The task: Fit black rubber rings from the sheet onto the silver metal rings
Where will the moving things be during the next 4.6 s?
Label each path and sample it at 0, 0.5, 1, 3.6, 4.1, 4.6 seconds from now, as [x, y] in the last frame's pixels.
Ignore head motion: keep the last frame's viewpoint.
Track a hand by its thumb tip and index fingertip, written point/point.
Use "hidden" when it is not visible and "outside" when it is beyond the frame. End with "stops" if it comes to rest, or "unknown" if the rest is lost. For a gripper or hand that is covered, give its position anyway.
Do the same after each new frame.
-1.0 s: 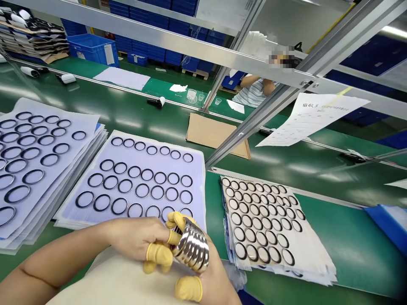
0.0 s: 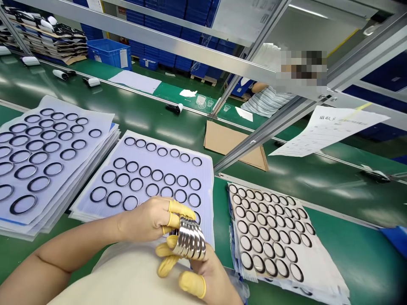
stack of silver metal rings: [190, 240] [191, 235] [195, 237] [143, 165] [142, 153] [153, 154]
left hand: [180, 224]/[186, 239] [171, 268]/[164, 265] [179, 250]/[183, 273] [133, 165]/[136, 159] [124, 153]/[129, 153] unknown
right hand: [182, 282]/[162, 261] [180, 279]/[169, 238] [191, 297]/[174, 222] unknown

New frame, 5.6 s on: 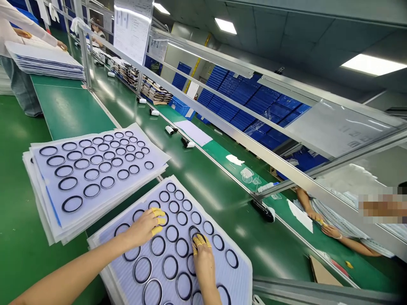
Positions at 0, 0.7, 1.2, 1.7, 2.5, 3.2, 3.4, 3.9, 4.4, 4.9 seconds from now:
stack of silver metal rings: [197, 237] [206, 246] hidden hidden hidden hidden hidden hidden hidden hidden
silver metal ring: hidden hidden hidden hidden [165, 222] outside outside outside outside hidden
left hand: [160, 226]/[166, 226] [150, 238]/[156, 237] [151, 239]/[158, 238] [150, 213]/[153, 212] [166, 226]/[168, 223] outside outside outside outside [175, 258]/[180, 251]
right hand: [196, 244]/[192, 238] [205, 254]/[201, 246] [214, 264]/[212, 258] [226, 296]/[225, 291] outside outside outside outside outside outside

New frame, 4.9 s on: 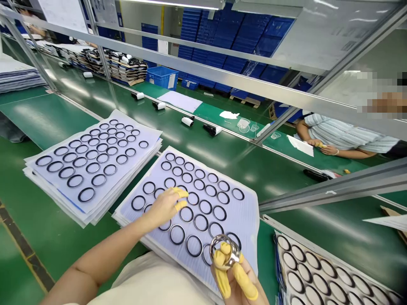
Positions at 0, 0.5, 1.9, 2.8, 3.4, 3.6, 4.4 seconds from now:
stack of silver metal rings: [225, 252] hidden [215, 247] [229, 252] [227, 249] [233, 243] [238, 246]
silver metal ring: hidden hidden hidden [213, 236] [222, 248] hidden hidden
silver metal ring: hidden hidden [195, 199] [195, 199] [195, 199] [195, 199] [227, 238]
left hand: [184, 205]/[188, 199] [181, 190]/[180, 195] [195, 218]/[198, 220] [206, 221]/[200, 228] [214, 231]/[207, 236] [194, 201]/[197, 204] [218, 224]/[211, 230]

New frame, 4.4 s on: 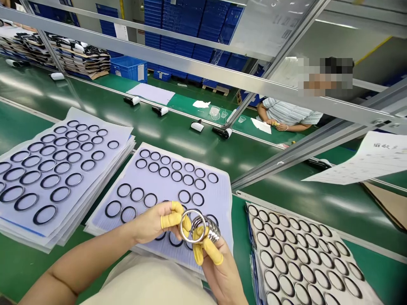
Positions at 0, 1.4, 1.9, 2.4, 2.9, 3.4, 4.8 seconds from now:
stack of silver metal rings: [206, 230] [221, 232] [224, 235] [227, 238] [240, 244] [228, 251] [212, 270]
silver metal ring: [184, 197] [198, 204] [214, 244] hidden hidden hidden hidden
silver metal ring: [198, 199] [198, 199] [198, 199] [198, 199] [209, 208] [212, 246] hidden
left hand: [183, 215]/[181, 221] [191, 199]/[189, 207] [205, 254]/[204, 255] [195, 204]/[200, 204] [209, 204]/[204, 210] [207, 240]/[200, 241] [215, 259]/[230, 270]
right hand: [203, 238]/[198, 237] [224, 236]/[219, 231] [226, 247]/[213, 241] [238, 249]/[231, 238] [248, 256]/[243, 248] [236, 267]/[226, 255] outside/[192, 300]

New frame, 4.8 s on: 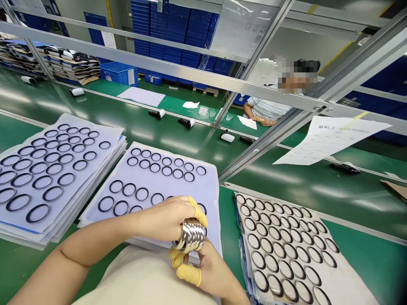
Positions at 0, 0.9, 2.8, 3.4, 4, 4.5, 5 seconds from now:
stack of silver metal rings: [190, 236] [221, 239] [253, 271] [265, 283] [271, 282] [261, 267] [266, 271]
left hand: [193, 227]/[205, 234] [222, 236]/[220, 228] [255, 250]/[268, 238] [265, 262]/[270, 243] [242, 246]/[246, 238] outside [258, 251]/[253, 291]
right hand: [174, 268]/[174, 262] [216, 259]/[203, 260] [235, 296]/[222, 291] unknown

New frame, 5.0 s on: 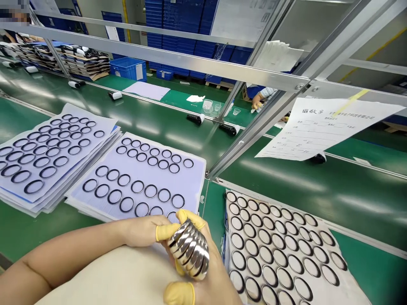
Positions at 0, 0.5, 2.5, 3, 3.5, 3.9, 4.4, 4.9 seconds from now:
stack of silver metal rings: [189, 249] [185, 249] hidden [191, 241] [211, 237] [205, 238] [187, 245] [185, 244]
left hand: [183, 228]/[177, 266] [182, 264]/[181, 253] unknown
right hand: [166, 304]/[180, 214] [169, 297]/[174, 213] [257, 240]/[255, 234] unknown

